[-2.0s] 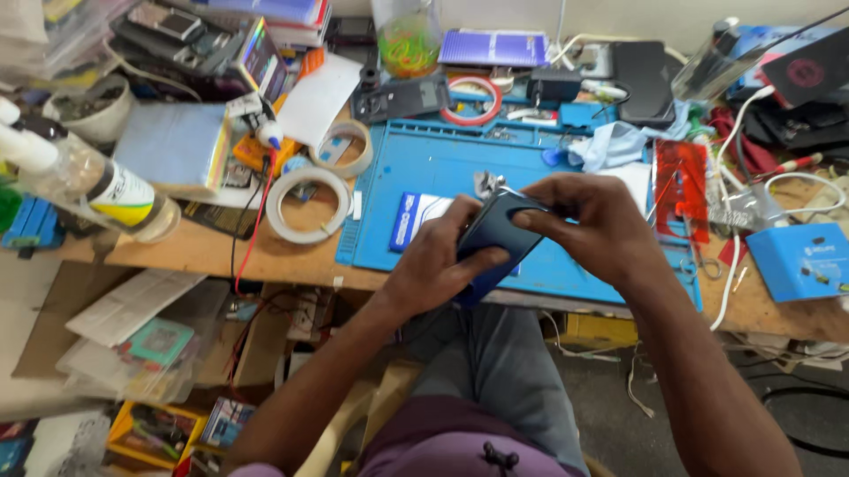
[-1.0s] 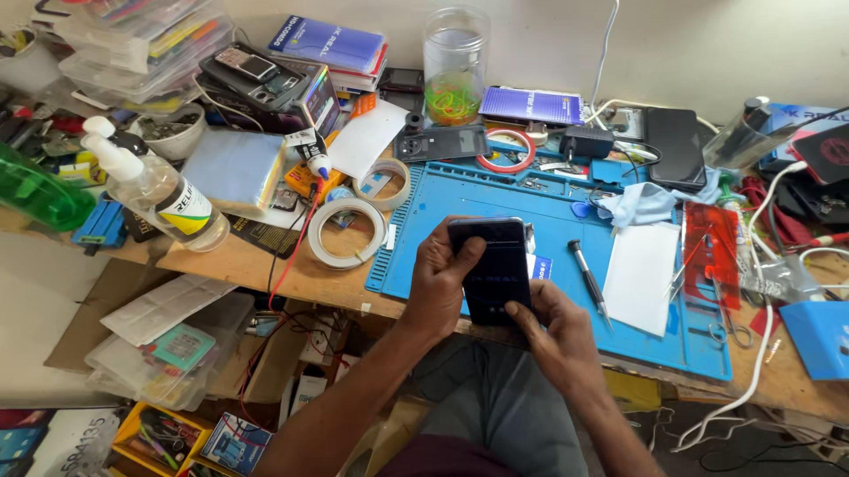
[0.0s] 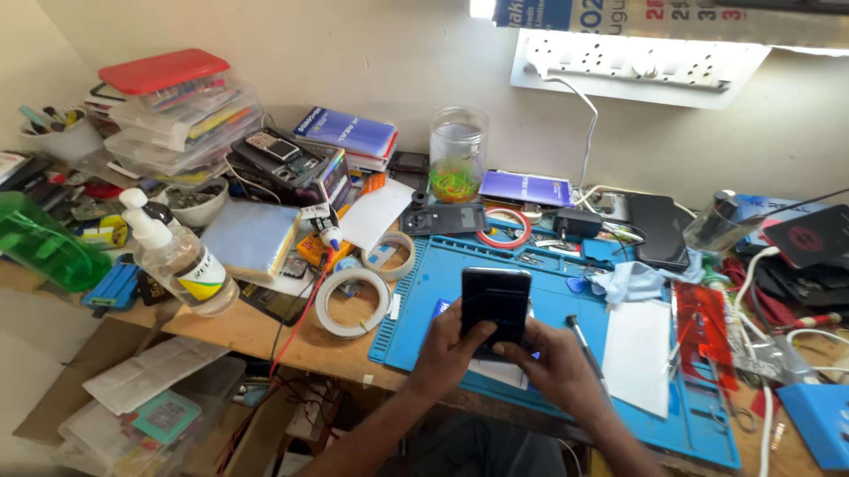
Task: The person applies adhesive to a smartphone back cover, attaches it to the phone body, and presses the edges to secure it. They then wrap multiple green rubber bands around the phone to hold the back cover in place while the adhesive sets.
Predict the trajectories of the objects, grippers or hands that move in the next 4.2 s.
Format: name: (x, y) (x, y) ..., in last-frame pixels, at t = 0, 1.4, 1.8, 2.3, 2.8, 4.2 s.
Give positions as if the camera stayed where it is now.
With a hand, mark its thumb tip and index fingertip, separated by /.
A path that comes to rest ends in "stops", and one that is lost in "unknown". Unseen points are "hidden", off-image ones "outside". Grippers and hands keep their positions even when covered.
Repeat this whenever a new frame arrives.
dark blue smartphone: (494, 313) (432, 305) (430, 295) (440, 294) (538, 338) (488, 355)
bunch of green and orange rubber bands: hidden (479, 147) (555, 301) stops
left hand: (493, 320)/(493, 302) (434, 314)/(429, 290) (430, 305)/(426, 283) (435, 293)/(435, 281) (533, 319)/(545, 312) (483, 336)/(491, 321)
right hand: (497, 348)/(496, 334) (506, 185)/(509, 181) (567, 306)/(556, 297) (599, 296)/(593, 284) (583, 297)/(580, 287) (617, 315)/(616, 311)

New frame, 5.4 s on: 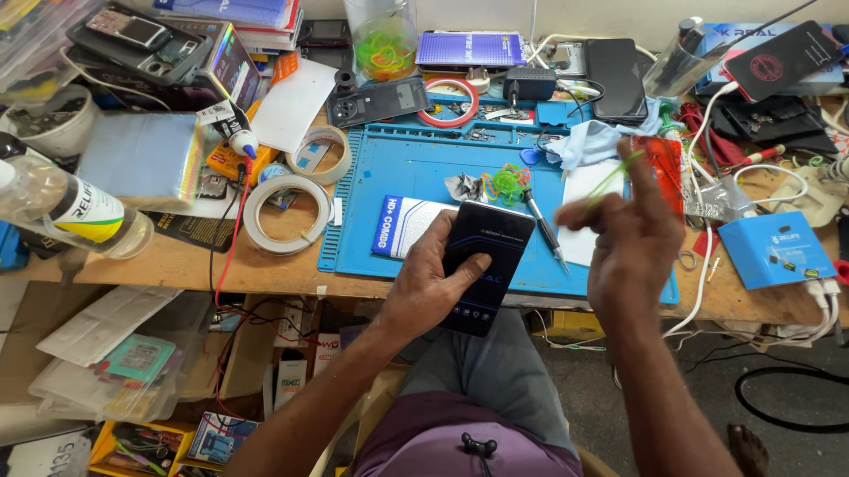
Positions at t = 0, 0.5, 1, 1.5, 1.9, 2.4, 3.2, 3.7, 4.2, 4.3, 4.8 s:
dark blue smartphone: (483, 268) (489, 268) (445, 213) (380, 159) (359, 160) (472, 258) (399, 238) (396, 239) (399, 239) (399, 239) (425, 227)
green rubber band: (610, 179) (502, 248) (449, 218) (433, 271) (502, 299) (482, 266) (401, 243) (396, 241) (400, 240) (399, 240) (428, 224)
left hand: (488, 256)/(483, 224) (492, 249)/(490, 220) (430, 184)/(428, 169) (366, 151)/(347, 135) (338, 152)/(353, 141) (458, 282)/(451, 237) (376, 231)/(385, 199) (371, 231)/(391, 204) (379, 229)/(391, 200) (381, 229)/(392, 199) (431, 228)/(409, 188)
right hand: (609, 199)/(616, 157) (485, 287)/(493, 250) (483, 302)/(472, 316) (473, 362)/(475, 359) (633, 356)/(584, 325) (672, 266)/(510, 247) (570, 157)/(566, 152) (518, 178)/(525, 174) (511, 188)/(511, 183) (510, 186)/(512, 180) (538, 163)/(539, 158)

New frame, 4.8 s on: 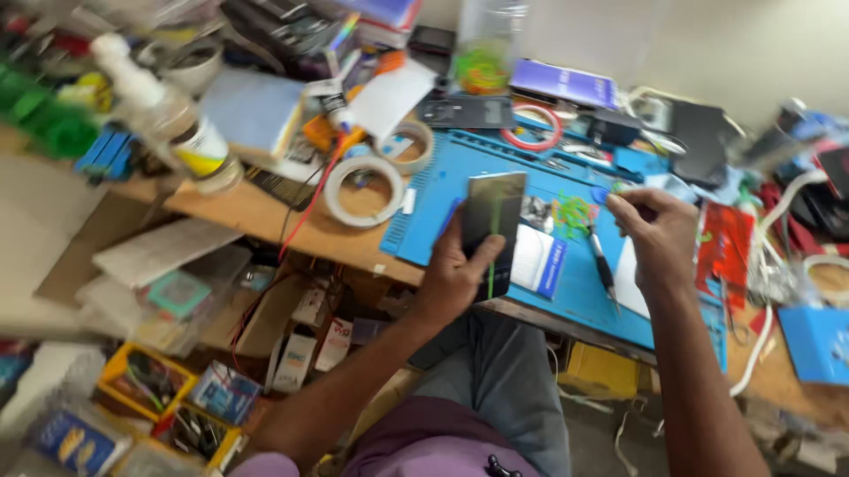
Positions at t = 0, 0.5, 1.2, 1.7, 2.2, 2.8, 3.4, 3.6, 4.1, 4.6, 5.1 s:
dark blue smartphone: (491, 235) (506, 209) (532, 229) (518, 245) (522, 250) (516, 261) (485, 210) (482, 208) (484, 218) (481, 219) (435, 181)
green rubber band: (495, 232) (511, 208) (517, 221) (521, 231) (522, 237) (510, 271) (478, 220) (484, 211) (487, 223) (479, 227) (430, 187)
green rubber band: (618, 192) (604, 202) (606, 198) (557, 202) (559, 203) (522, 206) (494, 209) (501, 202) (501, 217) (498, 219) (507, 305)
left hand: (498, 237)/(485, 195) (508, 240)/(493, 182) (513, 241)/(536, 210) (523, 247)/(528, 224) (527, 246)/(531, 226) (538, 213)/(536, 225) (464, 149)/(474, 160) (481, 177)/(477, 163) (492, 190)/(486, 174) (489, 192)/(481, 176) (438, 149)/(432, 136)
right hand: (610, 202)/(611, 198) (617, 199)/(612, 197) (624, 197)/(618, 198) (559, 222)/(570, 210) (563, 220)/(571, 211) (551, 246)/(550, 224) (518, 286)/(522, 276) (521, 275)/(514, 274) (511, 291)/(513, 268) (514, 305)/(522, 289) (584, 446)/(579, 427)

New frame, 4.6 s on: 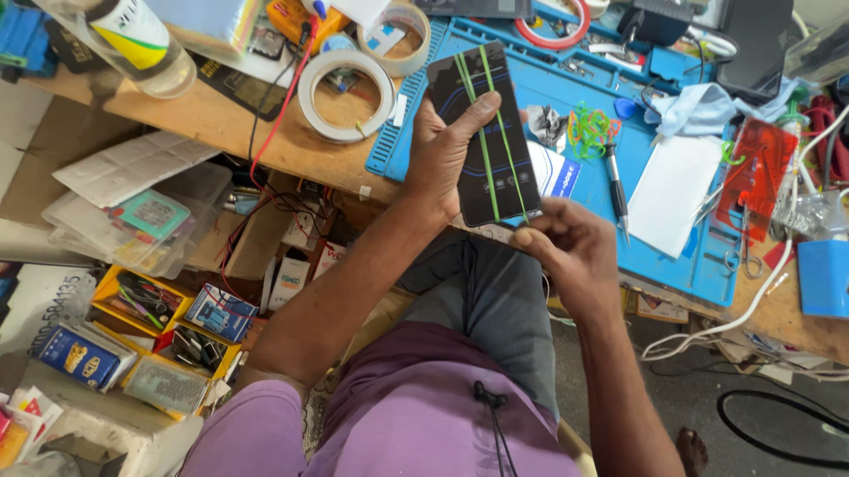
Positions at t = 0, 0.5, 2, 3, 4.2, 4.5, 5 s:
dark blue smartphone: (484, 134) (431, 83) (496, 217) (480, 180) (437, 177) (486, 147) (542, 133)
green rubber band: (482, 143) (424, 92) (490, 213) (470, 188) (430, 183) hidden hidden
green rubber band: (504, 134) (506, 233) (540, 220) (492, 171) (447, 172) hidden hidden
left hand: (497, 98)/(488, 78) (435, 38)/(429, 21) (514, 239)/(509, 182) (467, 136)/(451, 94) (370, 131)/(415, 110) (452, 108)/(447, 95) (561, 144)/(548, 112)
right hand: (515, 234)/(525, 216) (574, 373)/(570, 355) (770, 316)/(560, 220) (554, 251)/(568, 238) (590, 136)/(599, 133) (674, 99)/(672, 92) (579, 134)/(579, 89)

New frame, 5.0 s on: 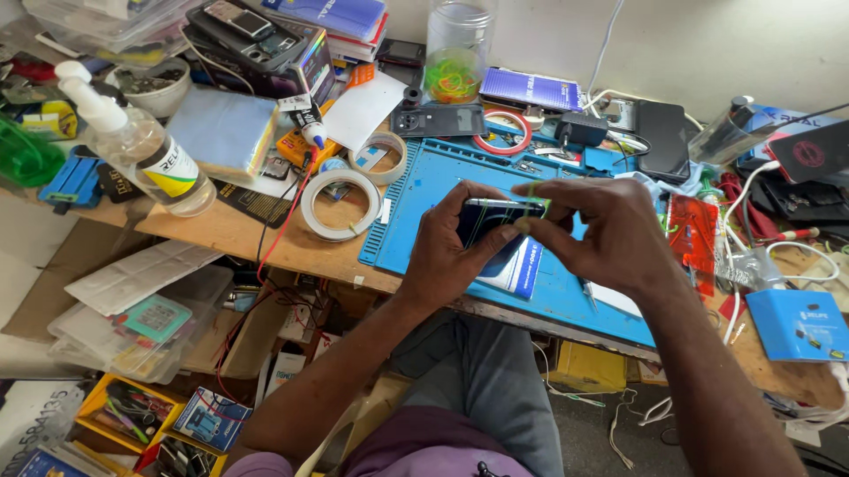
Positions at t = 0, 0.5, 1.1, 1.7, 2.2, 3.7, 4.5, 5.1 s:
dark blue smartphone: (499, 223) (497, 248) (459, 209) (425, 182) (412, 165) (480, 277) (448, 243) (451, 241)
green rubber band: (537, 196) (521, 235) (483, 216) (492, 307) (508, 339) (503, 283) (462, 235) (467, 230)
left hand: (514, 230)/(500, 206) (517, 244)/(513, 212) (446, 152)/(440, 145) (445, 184)/(430, 168) (424, 170)/(416, 156) (494, 292)/(478, 251) (427, 233)/(450, 210) (394, 242)/(451, 206)
right hand: (527, 221)/(521, 188) (496, 267)/(507, 265) (504, 287)/(496, 303) (515, 385)/(519, 380) (588, 459)/(562, 442) (607, 276)/(571, 258) (496, 308)/(515, 289) (489, 310)/(508, 279)

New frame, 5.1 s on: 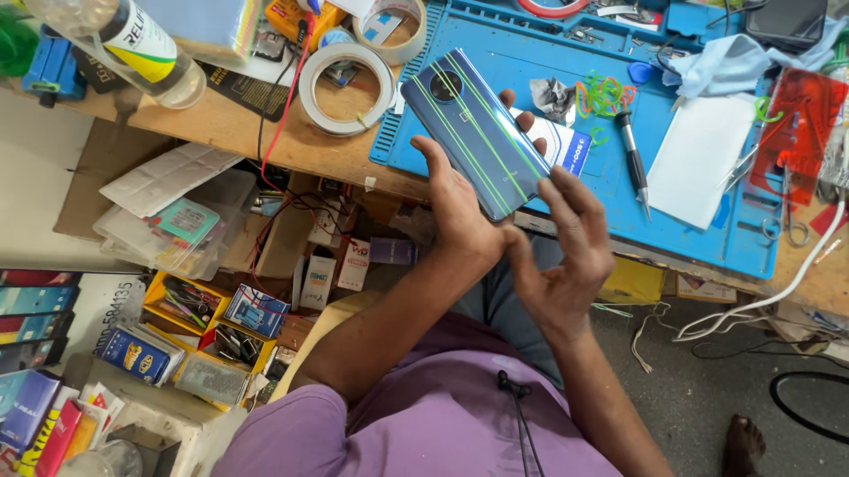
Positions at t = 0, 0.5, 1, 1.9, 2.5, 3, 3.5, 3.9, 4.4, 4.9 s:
dark blue smartphone: (476, 135) (470, 136) (439, 110) (530, 227) (516, 207) (507, 220) (497, 208) (420, 141) (465, 231) (463, 186)
green rubber band: hidden hidden hidden (512, 225) (519, 228) (512, 240) (492, 230) (482, 225) (470, 218) (456, 211)
green rubber band: hidden hidden hidden (535, 233) (528, 175) (522, 194) (523, 177) (515, 172) (504, 166) (492, 159)
green rubber band: (497, 121) (490, 125) (494, 155) (501, 216) (538, 194) (533, 209) (541, 189) (532, 185) (521, 180) (509, 174)
green rubber band: hidden hidden hidden (606, 160) (558, 194) (562, 202) (542, 194) (570, 261) (558, 248) (517, 237)
left hand: (408, 136)/(479, 89) (413, 137)/(476, 93) (409, 103)/(443, 78) (538, 229)/(557, 177) (535, 233)/(529, 142) (529, 246)/(534, 160) (537, 210)/(526, 187) (454, 118)/(452, 109) (513, 267)/(509, 241) (503, 203)/(498, 177)
right hand: (517, 218)/(544, 181) (515, 216)/(538, 184) (602, 145)/(605, 132) (642, 135)/(621, 145) (593, 230)/(599, 218) (573, 231)/(567, 227) (555, 230)/(552, 227) (708, 364)/(689, 336) (684, 302)/(556, 236) (539, 367)/(541, 304)

